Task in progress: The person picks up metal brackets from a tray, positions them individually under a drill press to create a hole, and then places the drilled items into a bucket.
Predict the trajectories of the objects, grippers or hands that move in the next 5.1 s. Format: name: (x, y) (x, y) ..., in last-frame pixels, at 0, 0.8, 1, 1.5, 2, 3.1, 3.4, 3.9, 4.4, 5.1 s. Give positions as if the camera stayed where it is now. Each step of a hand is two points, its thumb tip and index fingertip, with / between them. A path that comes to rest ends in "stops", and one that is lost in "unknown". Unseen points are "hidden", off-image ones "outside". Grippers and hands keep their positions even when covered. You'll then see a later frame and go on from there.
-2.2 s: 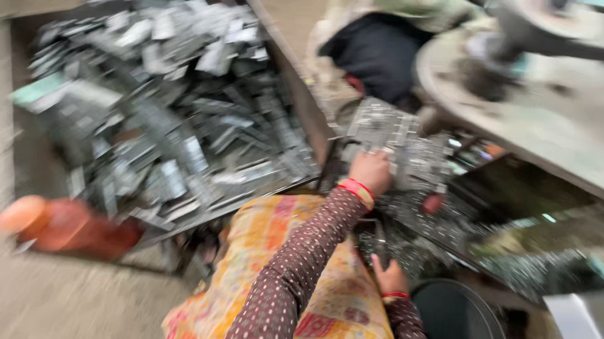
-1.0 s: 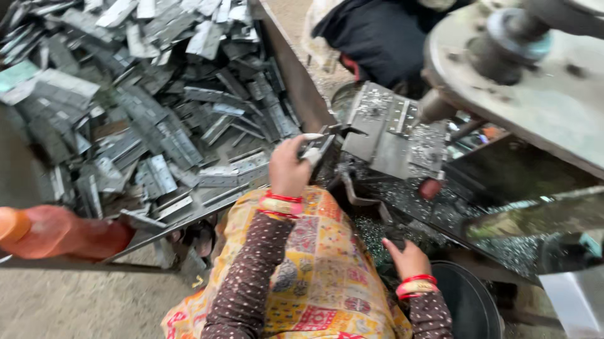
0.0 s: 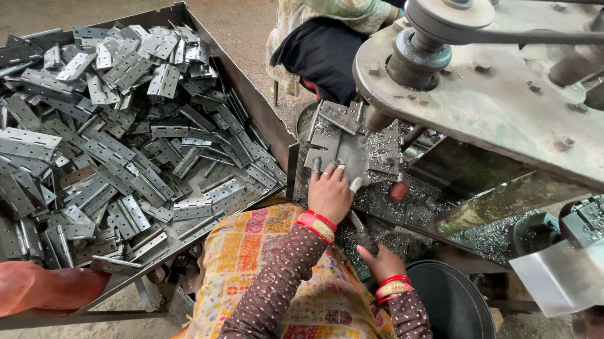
steel hinge bracket: (339, 118) (332, 130) (329, 135) (324, 154) (335, 165) (355, 155) (353, 150) (354, 146) (357, 143) (357, 135)
left hand: (356, 182)/(343, 180) (322, 132)/(327, 128) (310, 144)/(314, 136) (310, 153)/(308, 136) (339, 181)/(329, 172) (356, 167)/(349, 168) (352, 168)/(346, 166) (350, 164)/(347, 164) (351, 166)/(348, 166) (350, 161)/(349, 162)

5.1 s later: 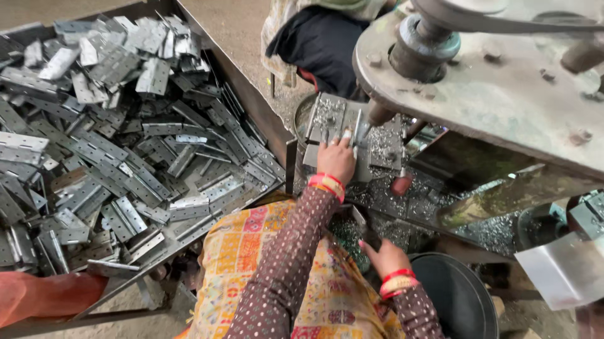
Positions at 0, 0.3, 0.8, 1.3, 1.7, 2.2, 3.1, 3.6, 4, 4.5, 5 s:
steel hinge bracket: (356, 128) (356, 123) (359, 174) (339, 153) (358, 156) (355, 148) (355, 131) (356, 126) (355, 124) stops
drill press lever with black grip: (371, 239) (360, 247) (371, 239) (371, 238) (372, 238) (361, 248) (368, 241) (372, 240) (363, 244) (376, 240) (389, 236)
left hand: (350, 155)/(348, 156) (353, 149)/(350, 151) (355, 198)/(354, 183) (359, 171)/(359, 159) (354, 176)/(350, 166) (350, 168)/(348, 160) (351, 152)/(349, 152) (351, 159)/(348, 156) (354, 158)/(351, 157) (191, 178)/(166, 173) (169, 184)/(166, 184)

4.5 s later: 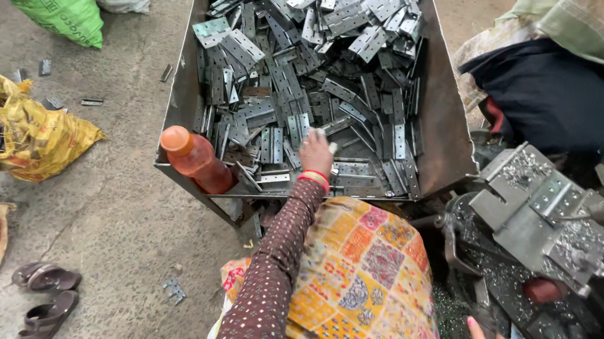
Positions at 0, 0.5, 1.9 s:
steel hinge bracket: hidden (308, 133) (532, 213)
drill press lever with black grip: (471, 314) (491, 321) (466, 307)
left hand: (335, 144)/(318, 129) (310, 138)/(306, 136) (513, 229)/(510, 221)

